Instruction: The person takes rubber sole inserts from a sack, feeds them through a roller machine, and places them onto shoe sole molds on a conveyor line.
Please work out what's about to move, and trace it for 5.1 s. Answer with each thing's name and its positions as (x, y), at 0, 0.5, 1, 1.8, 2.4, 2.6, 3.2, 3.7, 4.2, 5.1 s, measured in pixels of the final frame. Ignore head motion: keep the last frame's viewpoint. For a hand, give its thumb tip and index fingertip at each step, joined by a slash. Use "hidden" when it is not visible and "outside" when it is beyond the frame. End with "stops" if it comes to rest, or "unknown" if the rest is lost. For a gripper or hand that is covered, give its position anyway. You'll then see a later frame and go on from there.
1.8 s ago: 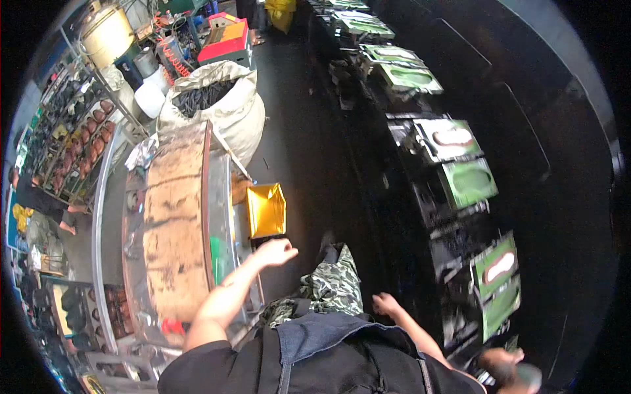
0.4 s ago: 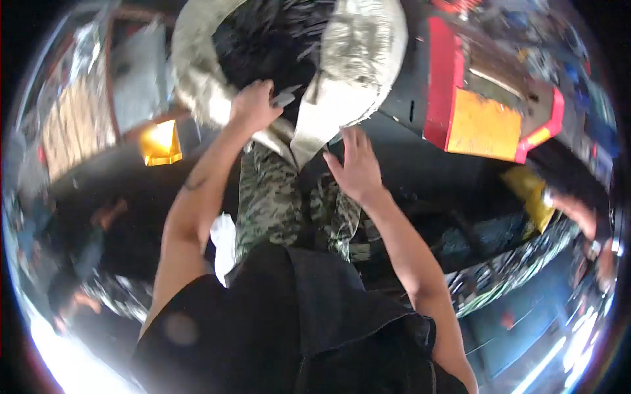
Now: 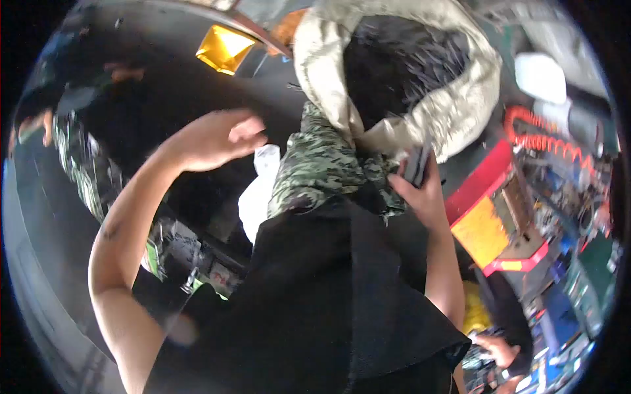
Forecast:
dark grey rubber sole insert: (412, 165) (346, 170) (460, 196) (385, 270) (427, 304) (444, 289) (516, 191) (473, 303) (373, 369) (367, 362)
dark grey rubber sole insert: (422, 165) (348, 165) (467, 189) (404, 274) (441, 288) (438, 283) (516, 201) (446, 332) (363, 360) (316, 364)
left hand: (263, 145)/(256, 132) (226, 193)/(219, 169) (456, 241)/(469, 190) (379, 286)/(385, 268) (427, 317)/(433, 298) (442, 303)/(450, 283) (509, 208)/(510, 190) (467, 310)/(475, 300) (376, 368)/(375, 372) (371, 360)/(369, 364)
right hand: (391, 180)/(410, 148) (336, 210)/(336, 151) (469, 192)/(452, 177) (413, 275)/(417, 269) (442, 296)/(443, 286) (437, 292)/(439, 280) (515, 198)/(517, 202) (443, 336)/(446, 328) (367, 362)/(361, 356) (320, 368)/(311, 361)

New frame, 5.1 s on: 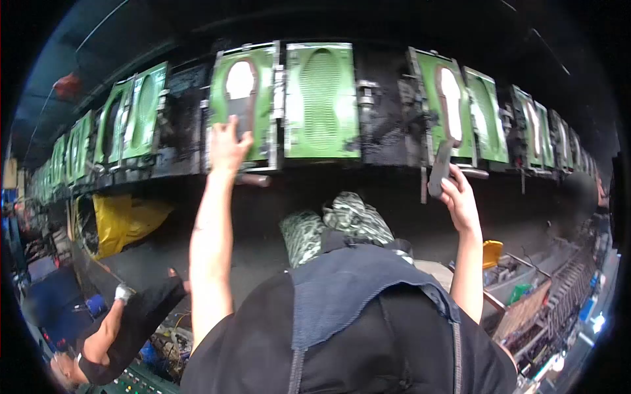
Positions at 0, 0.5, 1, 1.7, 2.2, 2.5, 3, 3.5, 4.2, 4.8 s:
dark grey rubber sole insert: (440, 167) (446, 116) (448, 115) hidden hidden hidden hidden hidden hidden hidden
dark grey rubber sole insert: hidden hidden hidden hidden (413, 321) (431, 328) (416, 308) (442, 293) (354, 356) (305, 373)
dark grey rubber sole insert: hidden hidden hidden hidden hidden hidden hidden hidden (426, 323) (387, 361)
left hand: (247, 134)/(233, 117) (289, 195)/(261, 185) (376, 269)/(356, 263) (469, 296)/(468, 295) (414, 319)/(416, 320) (433, 329)/(431, 330) (410, 312)/(409, 314) (427, 309)/(424, 315) (433, 325)/(429, 323) (391, 358)/(389, 358)
right hand: (443, 180)/(444, 164) (451, 129)/(464, 118) (458, 119)/(458, 115) (452, 290)/(450, 283) (449, 316)/(446, 316) (436, 328)/(428, 325) (412, 313)/(414, 305) (443, 297)/(436, 292) (360, 353)/(351, 351) (317, 368)/(310, 370)

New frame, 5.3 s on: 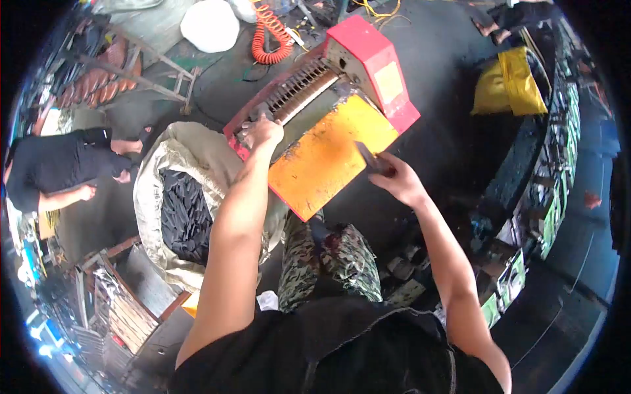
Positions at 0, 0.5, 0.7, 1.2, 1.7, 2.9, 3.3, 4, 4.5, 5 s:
dark grey rubber sole insert: (371, 160) (476, 324) (469, 358) (424, 387) outside outside outside outside outside outside
dark grey rubber sole insert: (261, 113) (392, 196) (487, 319) (464, 355) outside outside stops
left hand: (278, 120)/(257, 110) (388, 209)/(386, 204) (486, 336)/(487, 323) (457, 365)/(471, 356) outside outside outside outside outside outside
right hand: (373, 181)/(377, 160) (472, 344)/(474, 319) (462, 373)/(468, 352) outside/(419, 384) outside outside outside outside outside outside

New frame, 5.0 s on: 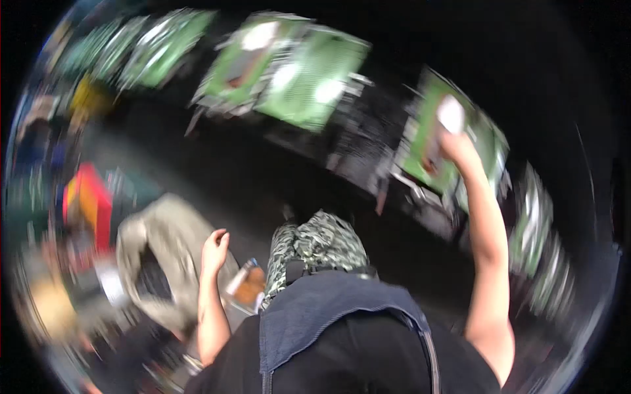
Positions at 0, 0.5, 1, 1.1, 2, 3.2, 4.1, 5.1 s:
dark grey rubber sole insert: hidden hidden hidden hidden (163, 286) (102, 201) (95, 237) (67, 190)
dark grey rubber sole insert: hidden hidden hidden hidden hidden (142, 186) (90, 226) (66, 164)
left hand: (231, 241)/(228, 236) (243, 306)/(245, 306) (169, 280)/(173, 279) (167, 274)/(170, 275) (164, 291)/(165, 292) (101, 217)/(104, 206) (94, 226)/(96, 235) (65, 200)/(68, 188)
right hand: (436, 149)/(441, 147) (238, 280)/(240, 277) (162, 258)/(164, 257) (153, 260)/(154, 259) (168, 257)/(167, 252) (138, 185)/(144, 182) (92, 221)/(90, 223) (65, 159)/(67, 166)

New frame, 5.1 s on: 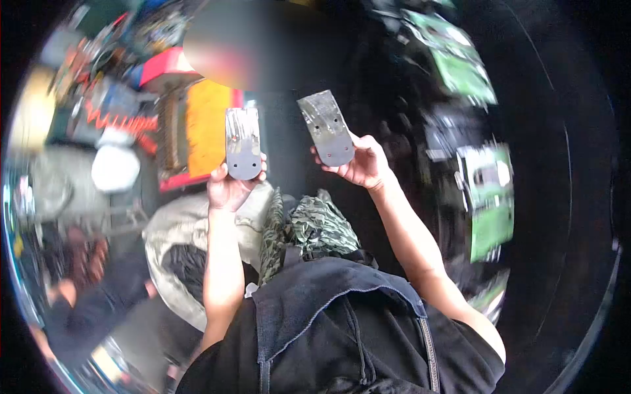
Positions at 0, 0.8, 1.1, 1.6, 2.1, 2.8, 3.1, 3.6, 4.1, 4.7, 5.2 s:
dark grey rubber sole insert: (243, 143) (459, 359) (446, 393) outside outside outside outside outside outside outside hidden
dark grey rubber sole insert: (326, 128) (402, 381) outside outside outside outside outside outside outside outside hidden
left hand: (215, 165)/(248, 144) (448, 370)/(461, 358) outside/(447, 393) outside outside outside outside outside unknown
right hand: (350, 136)/(314, 119) (390, 378)/(389, 374) outside outside outside outside outside outside outside outside outside

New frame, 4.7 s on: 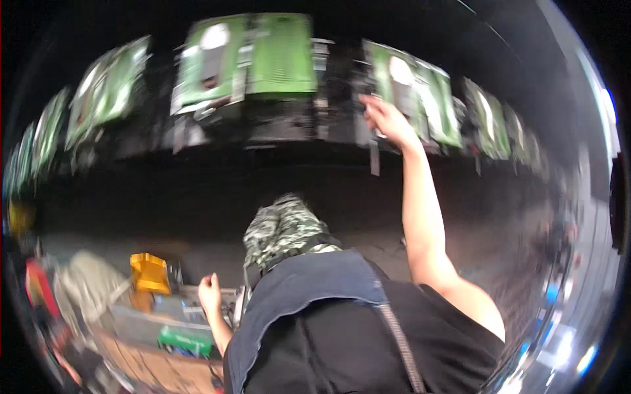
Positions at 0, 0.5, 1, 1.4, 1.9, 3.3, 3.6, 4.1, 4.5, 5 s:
dark grey rubber sole insert: hidden hidden hidden (72, 315) hidden (47, 299) (40, 288) (29, 284) (33, 296) (36, 293)
dark grey rubber sole insert: hidden hidden hidden hidden hidden hidden (38, 275) (22, 248) (32, 283) (38, 286)
left hand: (216, 275)/(214, 276) (156, 292)/(161, 296) (90, 291)/(95, 292) (66, 297)/(70, 298) (86, 308)/(87, 308) (52, 300)/(54, 296) (46, 291)/(47, 288) (33, 279)/(36, 285) (36, 291)/(40, 300) (38, 286)/(42, 291)
right hand: (366, 111)/(360, 101) (104, 237)/(109, 238) (58, 274)/(59, 273) (49, 274)/(50, 276) (63, 291)/(65, 292) (46, 279)/(50, 273) (34, 273)/(38, 271) unknown

